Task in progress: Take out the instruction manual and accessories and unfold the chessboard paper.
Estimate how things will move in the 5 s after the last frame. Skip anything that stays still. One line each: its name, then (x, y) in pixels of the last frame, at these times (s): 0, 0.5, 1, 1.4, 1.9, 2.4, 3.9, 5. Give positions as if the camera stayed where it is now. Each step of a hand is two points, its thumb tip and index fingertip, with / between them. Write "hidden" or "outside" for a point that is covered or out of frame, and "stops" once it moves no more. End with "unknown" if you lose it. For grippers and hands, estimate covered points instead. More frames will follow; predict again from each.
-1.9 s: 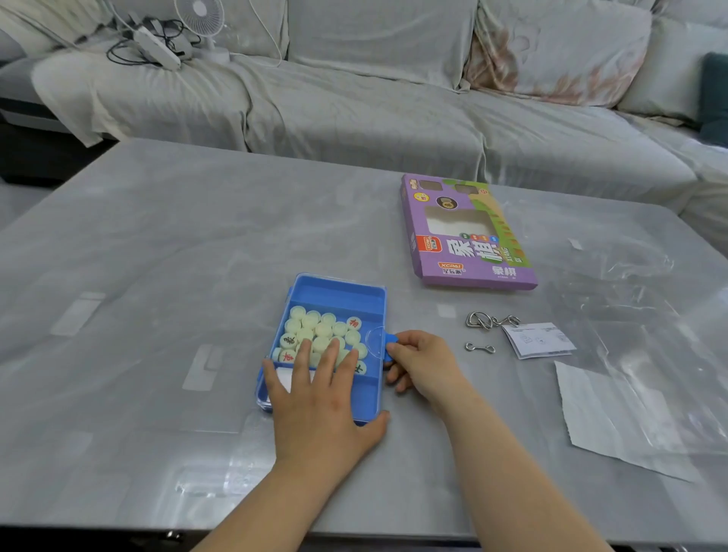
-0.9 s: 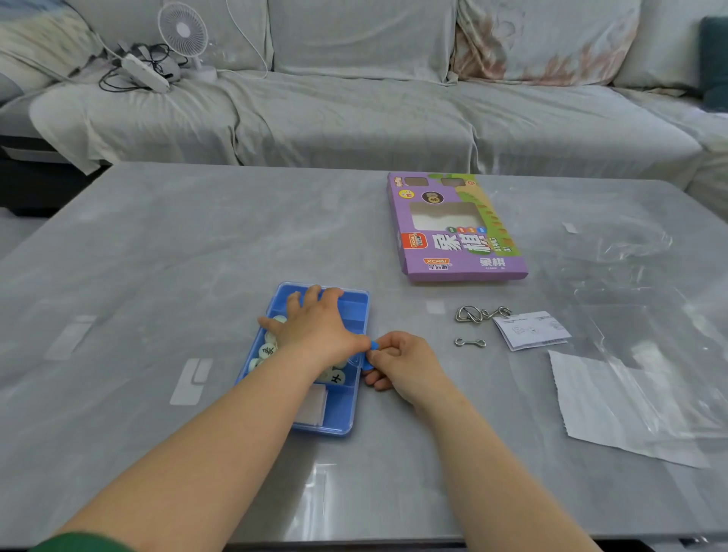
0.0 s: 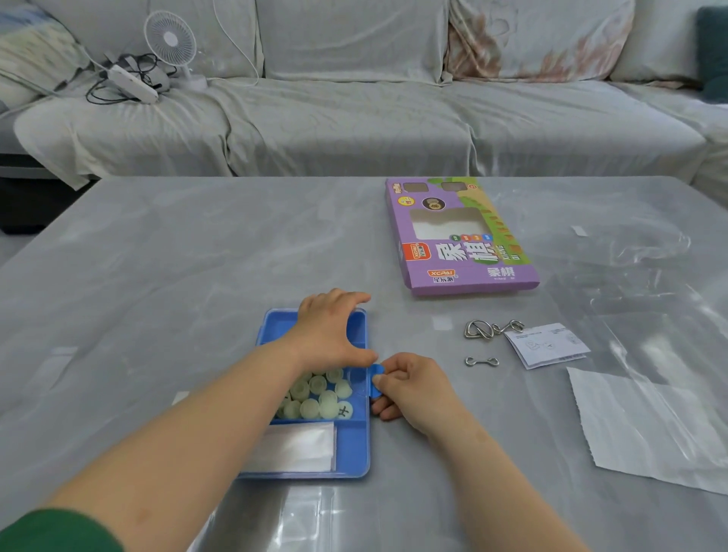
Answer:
blue plastic case with clear hinged lid: (307, 390) (303, 387) (305, 390) (311, 386) (296, 395) (301, 388) (219, 293) (219, 293)
white chessboard sheet with red grid: (289, 448) (289, 448) (289, 448) (289, 448) (289, 448) (289, 439) (371, 353) (333, 419)
left hand: (379, 349)/(372, 287) (360, 300)/(354, 258) (196, 267)/(200, 244) (170, 340)/(146, 320) (279, 491)/(275, 401) (289, 460)/(263, 369) (246, 348)/(232, 309) (228, 433)/(254, 430)
right hand: (373, 376)/(371, 378) (375, 372)/(370, 367) (381, 371)/(364, 361) (380, 371)/(365, 363) (383, 378)/(374, 343) (316, 412)/(303, 401) (396, 358)/(391, 360) (425, 357)/(417, 365)

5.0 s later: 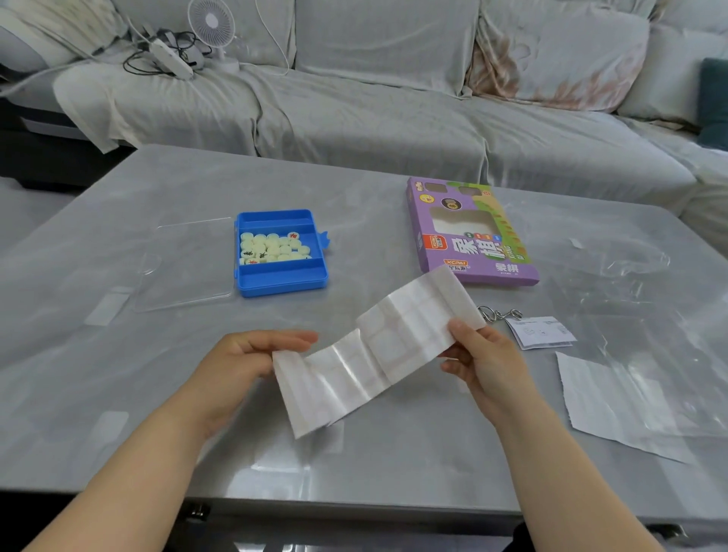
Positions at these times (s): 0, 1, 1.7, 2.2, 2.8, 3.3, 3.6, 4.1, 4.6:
white chessboard sheet with red grid: (375, 353) (365, 383) (374, 406) (378, 374) (431, 375) (418, 418) (423, 375) (419, 386) (386, 385)
left hand: (281, 363)/(315, 353) (373, 311)/(363, 281) (372, 296)/(373, 317) (347, 297)/(354, 308) (359, 285)/(338, 304) (358, 259)/(326, 300) (331, 283)/(308, 299) (400, 327)/(390, 294) (369, 312)/(386, 317)
right hand: (445, 322)/(439, 325) (404, 320)/(392, 344) (396, 315)/(410, 336) (413, 302)/(422, 328) (447, 270)/(454, 262) (367, 323)/(371, 336) (454, 278)/(454, 297) (398, 297)/(398, 309) (372, 318)/(366, 321)

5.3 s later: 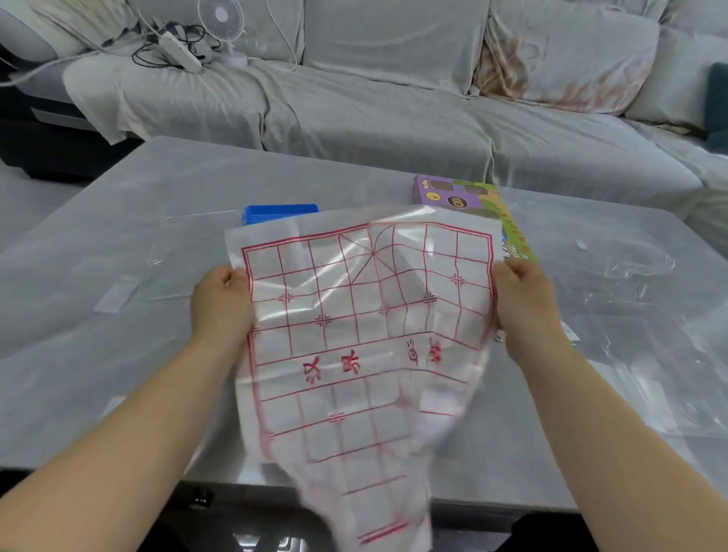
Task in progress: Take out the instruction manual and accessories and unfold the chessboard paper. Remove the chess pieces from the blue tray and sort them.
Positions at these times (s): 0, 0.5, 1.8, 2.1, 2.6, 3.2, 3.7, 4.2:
blue plastic case with clear hinged lid: (281, 215) (281, 215) (246, 187) (237, 184) (240, 181) (252, 174) (270, 183) (413, 318)
white chessboard sheet with red grid: (371, 359) (358, 383) (313, 326) (315, 333) stops
left hand: (235, 268)/(250, 287) (241, 281)/(242, 290) (193, 228)/(194, 222) (184, 225)/(175, 247) (202, 208)/(194, 214) (206, 209)/(207, 202) (220, 226)/(229, 217) (329, 316)/(334, 307)
right hand: (494, 265)/(484, 266) (460, 297)/(471, 278) (298, 298)/(308, 266) (289, 299)/(309, 270) (305, 301)/(309, 272) (304, 301)/(308, 271) (385, 260)/(389, 250) (434, 357)/(448, 310)

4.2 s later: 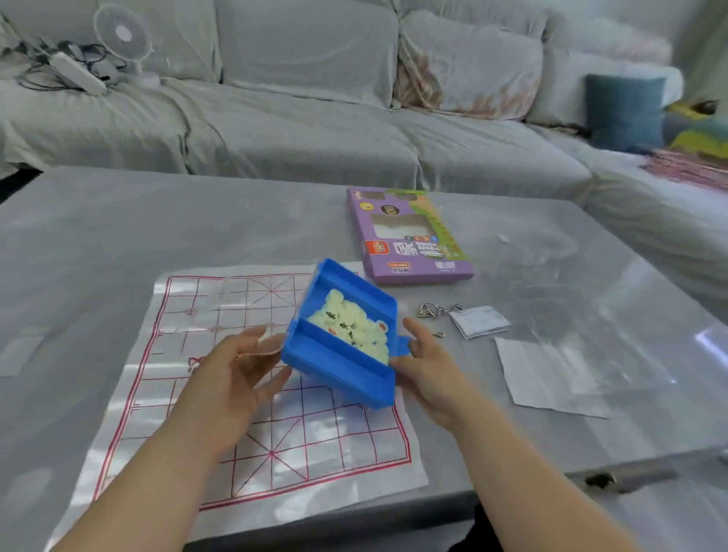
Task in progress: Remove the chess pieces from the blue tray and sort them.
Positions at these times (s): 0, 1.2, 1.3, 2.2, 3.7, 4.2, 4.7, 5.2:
blue plastic case with clear hinged lid: (346, 331) (402, 335) (400, 337) (377, 351) (359, 342) (357, 343) (353, 346) (360, 344)
round cream chess piece with red character: hidden hidden hidden (368, 353) hidden (433, 369) stops
round cream chess piece: hidden hidden hidden hidden hidden hidden (368, 346) (445, 363)
left hand: (270, 339)/(274, 329) (397, 342)/(405, 313) (382, 342)/(378, 300) (316, 338)/(321, 314) (299, 337)/(300, 325) (292, 343)/(291, 319) (291, 343)/(292, 321) (295, 344)/(304, 335)
right hand: (382, 363)/(391, 315) (404, 314)/(417, 298) (410, 329)/(418, 309) (364, 357)/(356, 335) (363, 370)/(357, 344) (379, 347)/(378, 341) (368, 350)/(353, 337) (434, 370)/(430, 357)

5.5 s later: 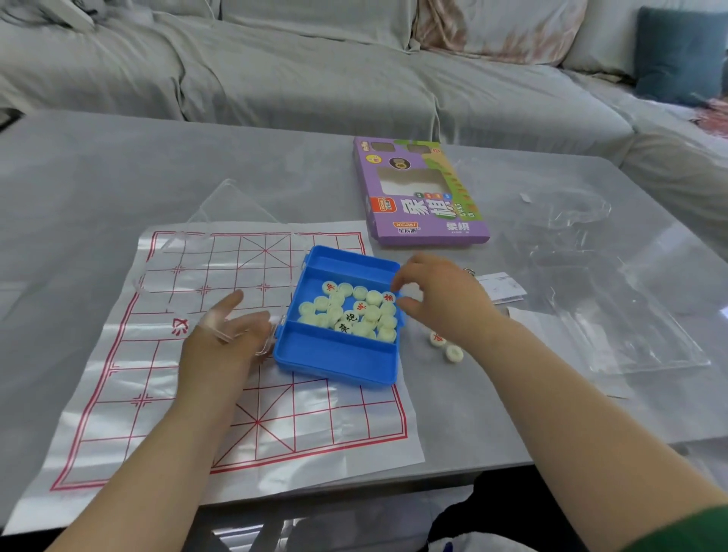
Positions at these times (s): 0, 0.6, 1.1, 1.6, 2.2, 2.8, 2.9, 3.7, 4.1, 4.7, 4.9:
round cream chess piece with black character: hidden hidden hidden (347, 312) (418, 290) (438, 339) stops
round cream chess piece: hidden hidden hidden hidden hidden hidden hidden hidden (336, 300) (445, 323) (443, 323)
left hand: (268, 311)/(247, 281) (261, 323)/(252, 287) (260, 328)/(249, 290) (256, 326)/(247, 290) (256, 324)/(247, 288) (261, 323)/(249, 290) (259, 326)/(248, 290) (254, 327)/(257, 306) (255, 327)/(262, 297) (263, 324)/(248, 290) (264, 322)/(247, 290)
right hand: (390, 294)/(383, 283) (326, 318)/(297, 299) (329, 324)/(314, 311) (349, 308)/(331, 301) (411, 290)/(402, 284) (389, 301)/(377, 273) (359, 309)/(341, 277) (319, 325)/(301, 290) (335, 310)/(326, 300) (442, 325)/(434, 309) (437, 307)/(430, 286)

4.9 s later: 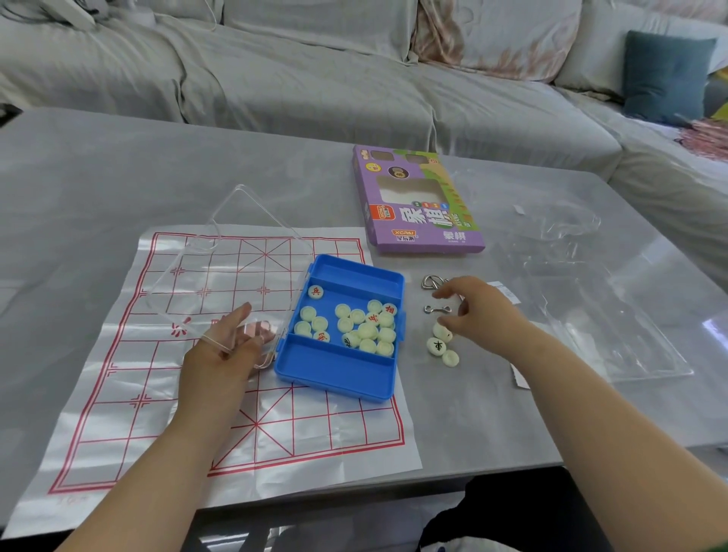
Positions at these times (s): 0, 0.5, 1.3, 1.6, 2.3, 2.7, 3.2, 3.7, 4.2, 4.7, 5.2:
round cream chess piece: hidden hidden hidden hidden (351, 303) (429, 318) (458, 325) stops
round cream chess piece: hidden hidden hidden hidden (293, 354) (293, 354) (293, 354) (320, 336) (464, 416) hidden hidden
left hand: (265, 325)/(248, 293) (260, 329)/(254, 296) (260, 328)/(252, 293) (260, 328)/(263, 310) (261, 328)/(250, 294) (262, 328)/(249, 294) (264, 329)/(251, 294) (258, 333)/(251, 296) (261, 329)/(249, 295) (263, 329)/(249, 295) (262, 329)/(263, 304)
right hand: (434, 314)/(428, 293) (357, 340)/(329, 308) (329, 328)/(314, 302) (319, 331)/(305, 307) (348, 302)/(336, 297) (419, 323)/(410, 314) (306, 342)/(281, 326) (310, 335)/(305, 314) (445, 344)/(446, 313) (431, 355)/(426, 338) (339, 325)/(322, 304)

